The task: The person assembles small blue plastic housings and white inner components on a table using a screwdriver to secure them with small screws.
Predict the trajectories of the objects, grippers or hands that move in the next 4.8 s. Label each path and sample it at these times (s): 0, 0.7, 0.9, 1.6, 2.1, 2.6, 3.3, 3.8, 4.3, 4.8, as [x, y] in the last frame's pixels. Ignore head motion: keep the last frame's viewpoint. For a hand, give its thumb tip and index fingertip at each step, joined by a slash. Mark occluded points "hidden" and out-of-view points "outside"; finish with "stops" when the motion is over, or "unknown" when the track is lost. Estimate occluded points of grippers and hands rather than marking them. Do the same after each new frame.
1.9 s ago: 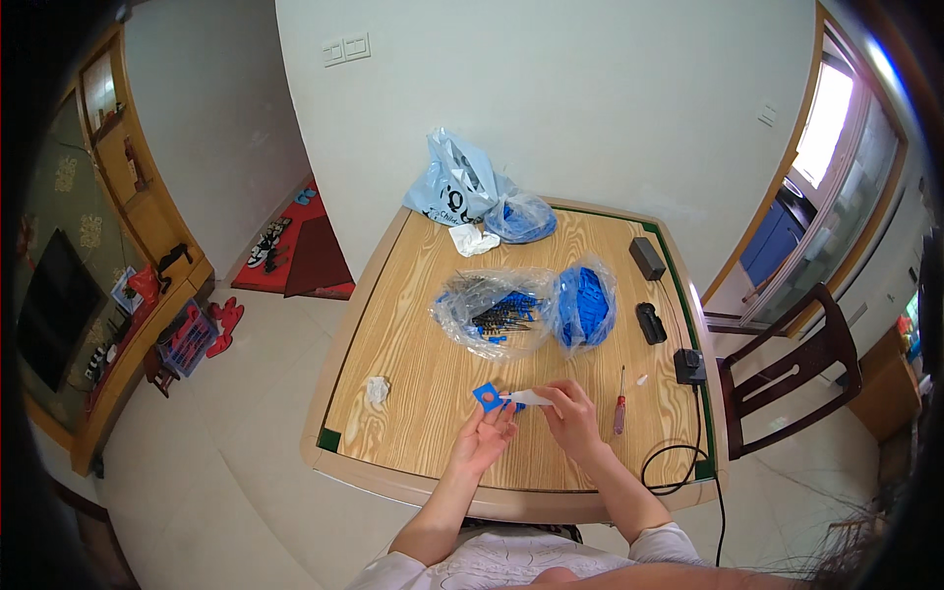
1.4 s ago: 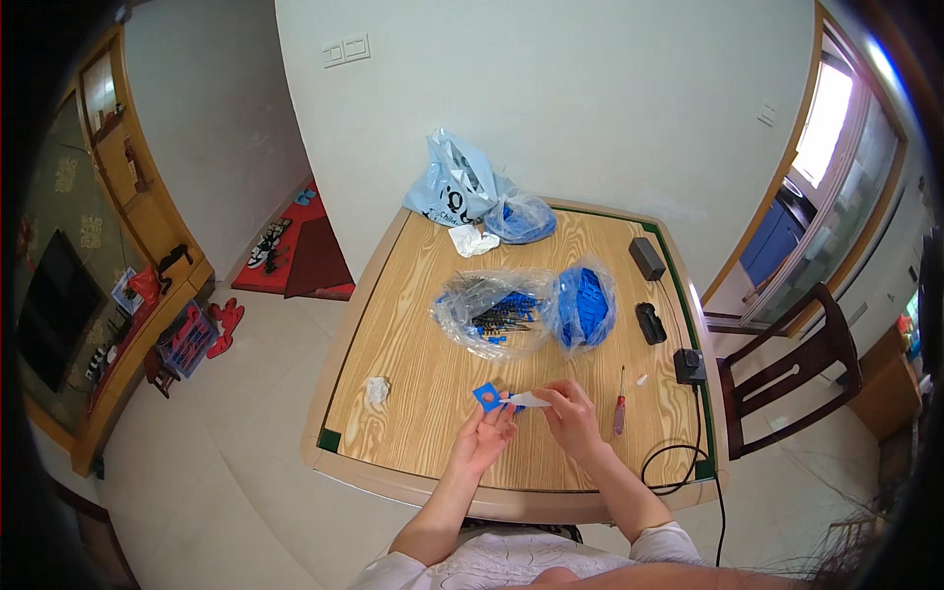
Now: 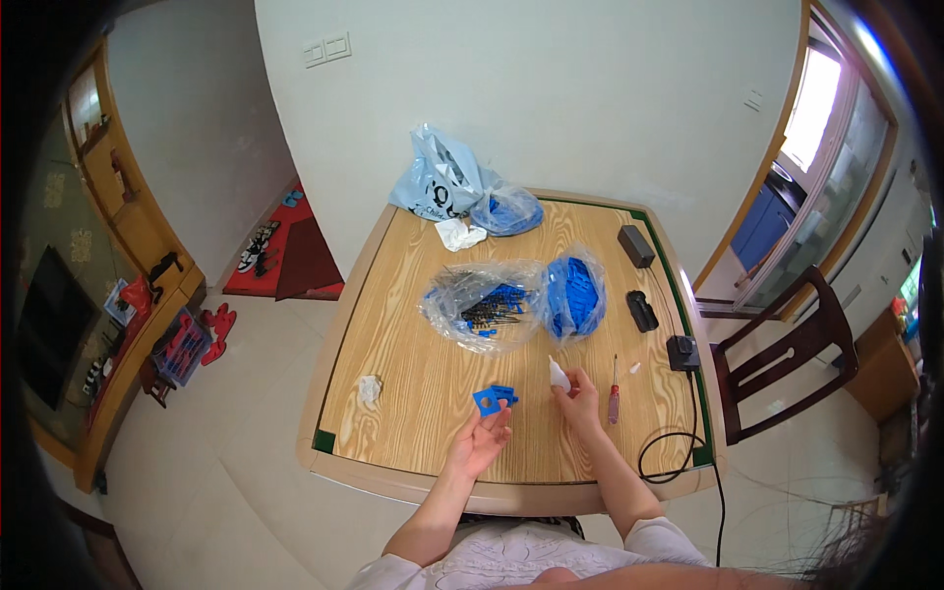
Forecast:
blue plastic cover with round hole: [487, 401] [486, 408] [487, 410] [492, 410] [493, 407] [515, 422] [537, 423] [557, 411] stops
blue plastic housing with stem: [503, 394] [503, 394] [503, 394] [503, 394] [503, 394] [503, 394] [503, 394] [500, 396] [491, 412] [499, 408]
left hand: [473, 411]/[492, 401] [475, 417]/[488, 405] [476, 418]/[490, 404] [479, 417]/[494, 405] [478, 416]/[493, 405] [497, 427]/[520, 422] [508, 432]/[528, 431] [499, 407]/[493, 385] [475, 415]/[480, 401] [485, 415]/[491, 399]
right hand: [555, 387]/[562, 376] [556, 383]/[564, 373] [562, 377]/[572, 370] [568, 375]/[577, 362] [565, 378]/[574, 364] [543, 417]/[536, 407] [545, 418]/[517, 422] [572, 410]/[551, 405] stops

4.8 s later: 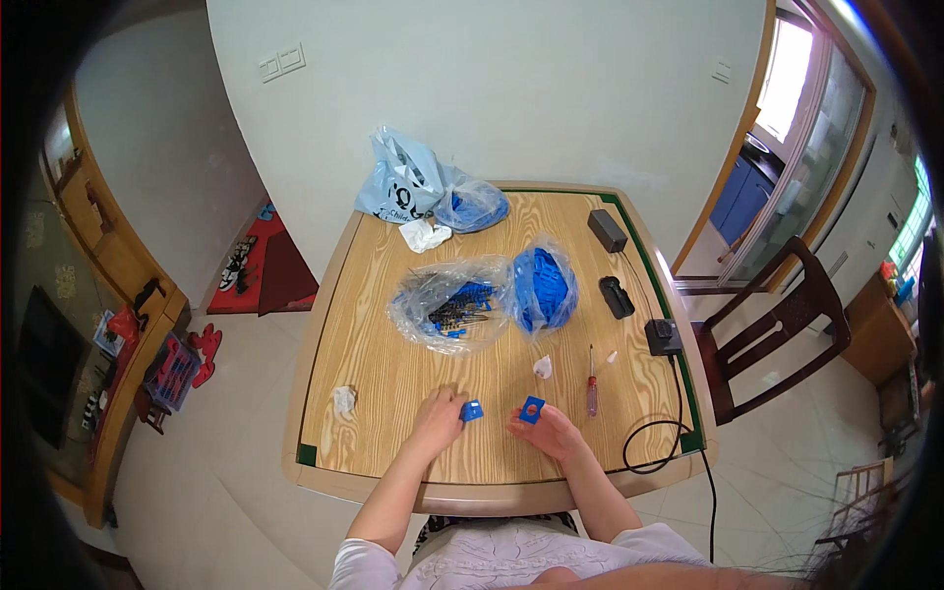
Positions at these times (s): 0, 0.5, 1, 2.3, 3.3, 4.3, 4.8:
blue plastic cover with round hole: [531, 409] [527, 408] [466, 399] [463, 401] [453, 402] [450, 414] [448, 414]
blue plastic housing with stem: [470, 410] [463, 405] [445, 405] [447, 401] [437, 403] [435, 414] [433, 413]
left hand: [461, 417]/[465, 400] [459, 415]/[454, 399] [441, 416]/[438, 394] [446, 416]/[444, 389] [438, 417]/[436, 390] [435, 428]/[433, 398] [433, 425]/[432, 398]
right hand: [546, 407]/[527, 406] [540, 406]/[522, 407] [471, 414]/[467, 388] [455, 421]/[454, 394] [447, 422]/[445, 396] [448, 436]/[443, 406] [446, 433]/[441, 405]

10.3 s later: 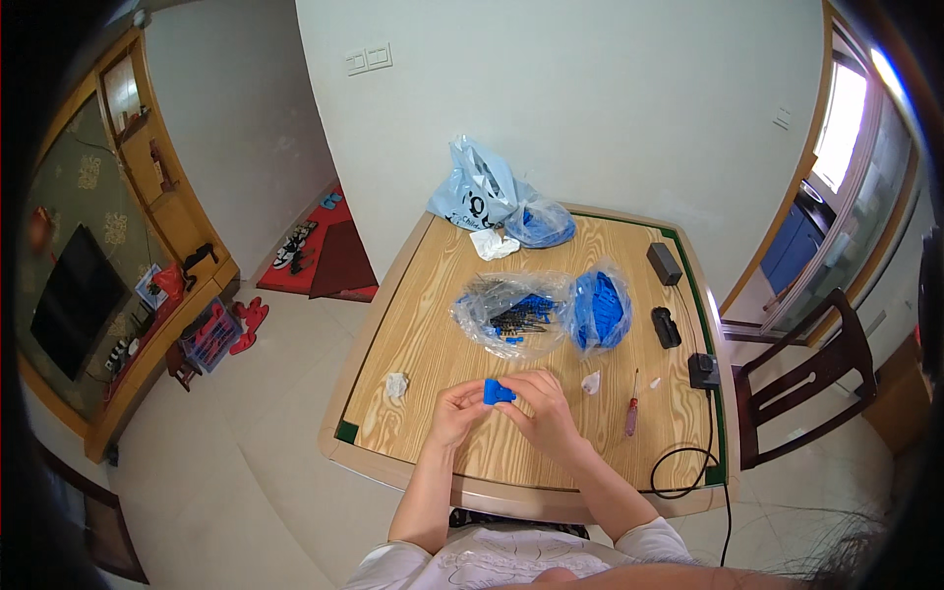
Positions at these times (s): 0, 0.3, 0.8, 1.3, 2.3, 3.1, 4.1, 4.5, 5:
blue plastic cover with round hole: [503, 392] [503, 392] [496, 394] [500, 395] [508, 403] [498, 407] [518, 417] [531, 407] [540, 380]
blue plastic housing with stem: [493, 391] [491, 389] [484, 390] [489, 390] [498, 398] [488, 406] [518, 414] [530, 404] [541, 379]
right hand: [503, 407]/[506, 383] [499, 407]/[504, 384] [482, 406]/[497, 385] [491, 408]/[503, 385] [498, 411]/[508, 391] [503, 416]/[512, 389] [542, 439]/[545, 404] [536, 424]/[542, 391] [546, 396]/[552, 367]

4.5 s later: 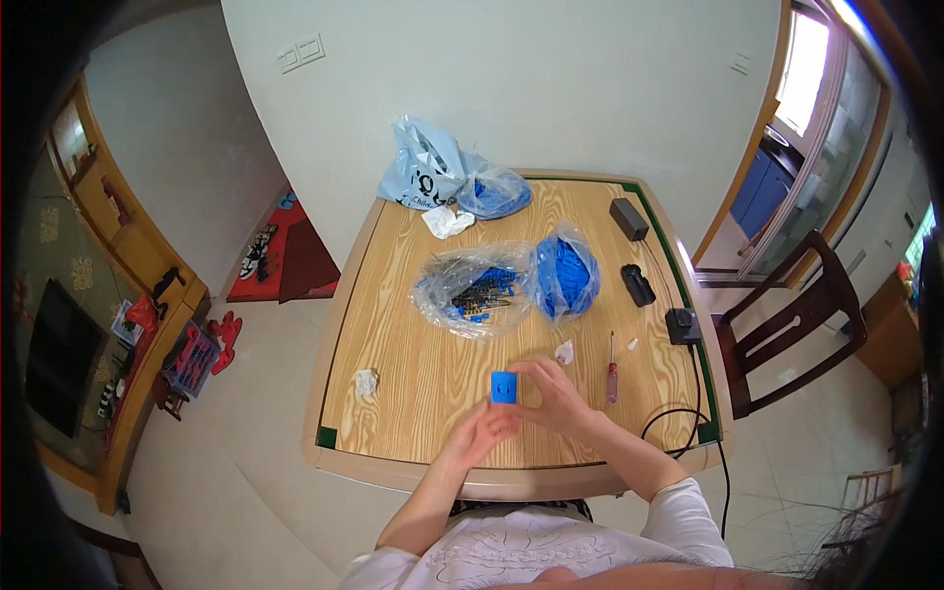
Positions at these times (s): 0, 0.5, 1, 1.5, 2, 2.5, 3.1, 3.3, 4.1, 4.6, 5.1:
blue plastic cover with round hole: [504, 388] [510, 360] [513, 359] [511, 386] [501, 391] [500, 392] [497, 404] [495, 410] [495, 410] [488, 405] [482, 402]
blue plastic housing with stem: [503, 385] [510, 358] [513, 356] [510, 383] [501, 388] [500, 389] [496, 397] [494, 403] [494, 402] [487, 398] [482, 397]
left hand: [492, 410]/[510, 407] [629, 587]/[644, 579] outside/[651, 579] [481, 394]/[484, 385] [497, 409]/[488, 390] [492, 404]/[493, 406] [481, 401]/[489, 387] [477, 402]/[485, 393] [477, 394]/[488, 393] [467, 390]/[480, 386] [464, 386]/[486, 386]
right hand: [513, 405]/[513, 370] [518, 375]/[520, 345] [522, 373]/[524, 343] [517, 401]/[519, 368] [508, 408]/[512, 373] [507, 409]/[510, 375] [505, 417]/[504, 385] [504, 422]/[502, 390] [502, 408]/[501, 390] [496, 399]/[496, 381] [517, 402]/[516, 395]

